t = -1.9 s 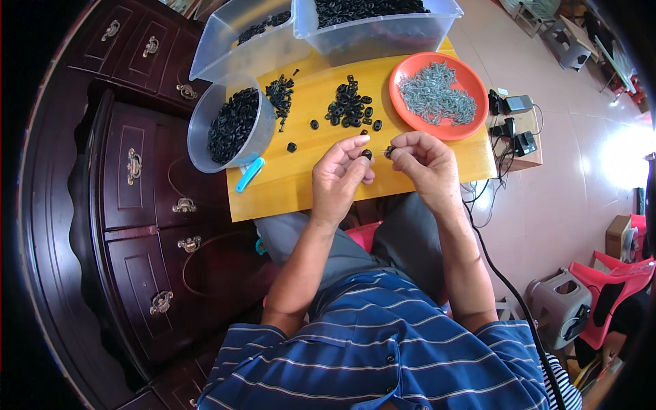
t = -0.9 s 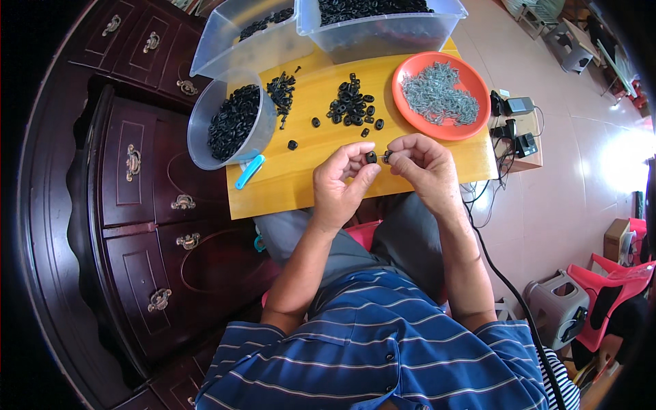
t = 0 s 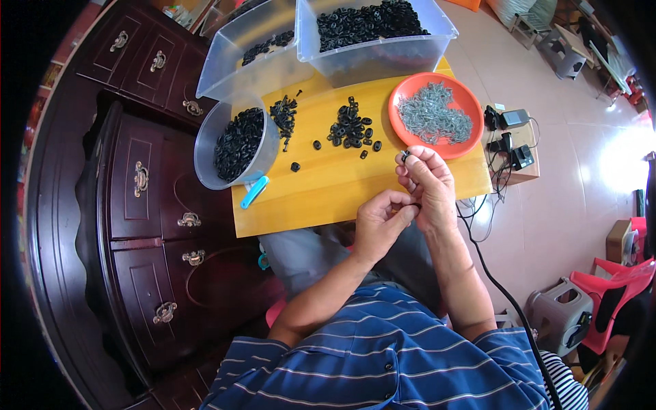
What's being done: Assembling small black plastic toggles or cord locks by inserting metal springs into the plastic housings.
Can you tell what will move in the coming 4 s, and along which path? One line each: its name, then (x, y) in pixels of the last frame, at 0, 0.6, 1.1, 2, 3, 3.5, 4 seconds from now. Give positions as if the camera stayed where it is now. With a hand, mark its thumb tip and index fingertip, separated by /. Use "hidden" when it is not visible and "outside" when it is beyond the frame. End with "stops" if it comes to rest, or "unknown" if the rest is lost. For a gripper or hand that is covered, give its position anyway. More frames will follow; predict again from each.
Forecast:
black plastic cord lock housing: (416, 205) (354, 174) (362, 180) (348, 181) (363, 184) (365, 185) (368, 185)
black plastic plunger with spring: (405, 156) (386, 171) (381, 177) (383, 178) (378, 182) stops
left hand: (413, 211)/(411, 203) (363, 183)/(358, 164) (369, 190)/(363, 169) (350, 187)/(350, 176) (368, 195)/(363, 174) (371, 195)/(367, 175) (373, 197)/(372, 176)
right hand: (410, 158)/(410, 151) (392, 173)/(391, 163) (387, 179)/(384, 169) (387, 177)/(386, 168) unknown

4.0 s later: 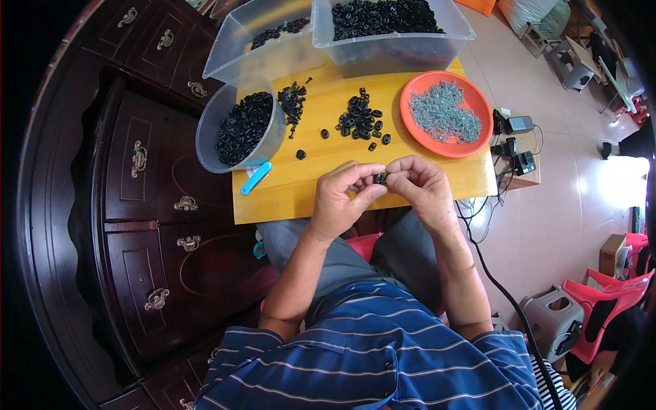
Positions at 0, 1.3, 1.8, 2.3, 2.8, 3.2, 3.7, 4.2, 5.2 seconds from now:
black plastic cord lock housing: (378, 178) (383, 179) (382, 178) (385, 181) (321, 177) (299, 166) stops
small black plastic plunger: hidden hidden hidden hidden hidden hidden hidden (385, 168) (409, 160)
left hand: (382, 191)/(383, 170) (385, 186)/(384, 165) (382, 182)/(383, 166) (385, 183)/(384, 172) (322, 182)/(319, 170) (336, 160)/(332, 139) (339, 146)/(336, 138) (380, 168)/(384, 167) (429, 114)/(431, 105)
right hand: (391, 178)/(388, 171) (393, 171)/(387, 177) (393, 172)/(386, 179) (395, 174)/(390, 180) (385, 187)/(388, 189) (385, 189)/(389, 189) (386, 190)/(390, 187) (387, 176)/(392, 176) (416, 158)/(411, 155)

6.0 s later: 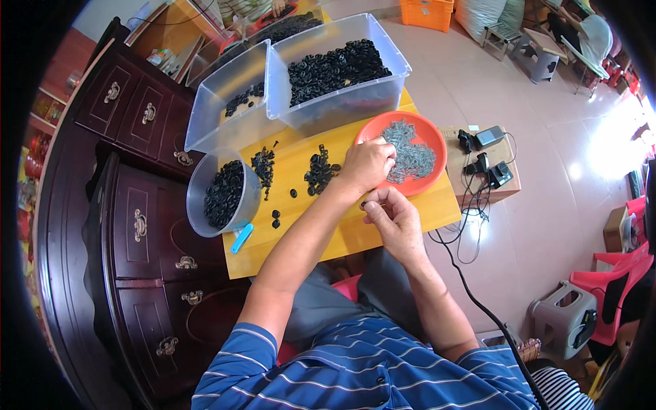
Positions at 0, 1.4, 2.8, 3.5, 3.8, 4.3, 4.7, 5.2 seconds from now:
small black plastic plunger: hidden hidden hidden (358, 213) (357, 214) (360, 215) (358, 216) (369, 205)
small metal spring: hidden (376, 192) (353, 213) (349, 214) (349, 215) (351, 217) (353, 216) hidden
left hand: (392, 162)/(391, 159) (371, 190)/(368, 188) (348, 217)/(347, 216) (344, 215)/(343, 213) (345, 216)/(343, 214) (346, 219)/(344, 218) (346, 219)/(343, 219) (332, 218)/(329, 205)

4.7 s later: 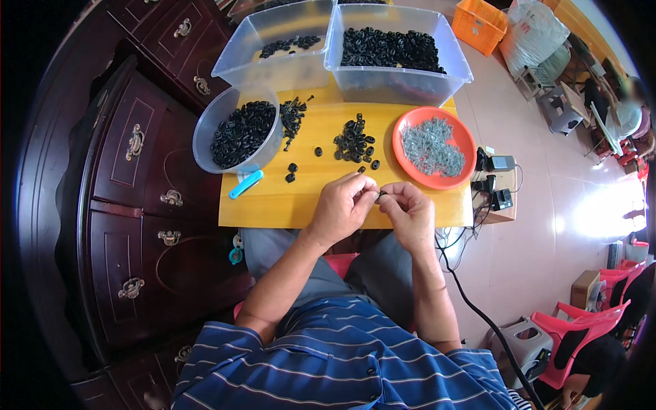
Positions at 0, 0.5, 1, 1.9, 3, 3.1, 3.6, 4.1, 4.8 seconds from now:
black plastic cord lock housing: (375, 164) (375, 164) (377, 165) (402, 224) (370, 190) (371, 190) (373, 193) (381, 194) (382, 197)
small black plastic plunger: (382, 194) (399, 186) (402, 184) (401, 181) (382, 191) (382, 191) (380, 192) hidden hidden
left hand: (373, 193)/(371, 193) (351, 189)/(353, 175) (376, 172)/(374, 161) (398, 224)/(400, 222) (365, 192)/(368, 178) (366, 191)/(370, 179) (369, 192)/(374, 184) (382, 202)/(382, 182) (383, 203)/(386, 183)
right hand: (382, 199)/(382, 195) (402, 189)/(402, 181) (406, 187)/(405, 178) (405, 184)/(405, 175) (385, 195)/(383, 185) (385, 195)/(383, 186) (383, 196)/(381, 188) (387, 193)/(381, 192) (394, 189)/(386, 194)

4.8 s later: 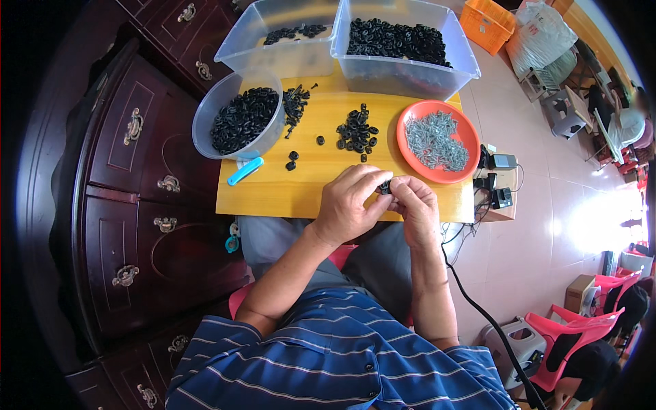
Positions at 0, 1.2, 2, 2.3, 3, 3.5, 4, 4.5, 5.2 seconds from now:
black plastic cord lock housing: (384, 188) (387, 187) (302, 153) stops
small black plastic plunger: hidden hidden hidden hidden hidden (349, 151) (378, 184) (382, 186) (394, 187)
left hand: (385, 194)/(389, 174) (386, 189)/(389, 175) (326, 170)/(323, 150) (359, 174)/(361, 155) (346, 161)/(340, 143) (347, 157)/(343, 152) (375, 186)/(378, 180) (378, 188)/(383, 182) (367, 177)/(368, 176)
right hand: (396, 181)/(389, 185) (395, 181)/(390, 186) (385, 190)/(386, 189) (388, 188)/(388, 188) (385, 191)/(386, 190) (383, 193)/(384, 191) (383, 188)/(385, 187) (389, 188)/(392, 189) (402, 183)/(404, 189)

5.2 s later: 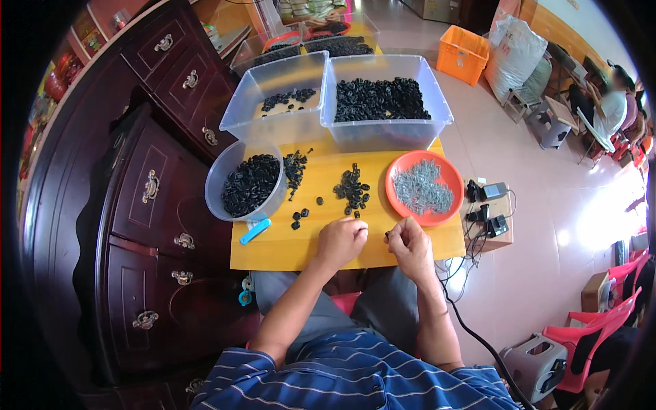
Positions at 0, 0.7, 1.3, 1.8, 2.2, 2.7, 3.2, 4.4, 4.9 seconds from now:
left hand: (363, 229)/(364, 228) (400, 200)/(401, 197) (408, 198)/(405, 197) (407, 192)/(404, 191) (406, 192)/(404, 191) (395, 220)/(393, 218) (384, 226)/(379, 227) (430, 224)/(430, 222) (362, 230)/(365, 233)
right hand: (394, 231)/(396, 235) (387, 242)/(386, 238) (392, 233)/(392, 226) (398, 228)/(399, 222) (399, 227)/(400, 222) (400, 222)/(396, 225) (390, 227)/(388, 230) (421, 209)/(420, 200) (381, 235)/(382, 230)

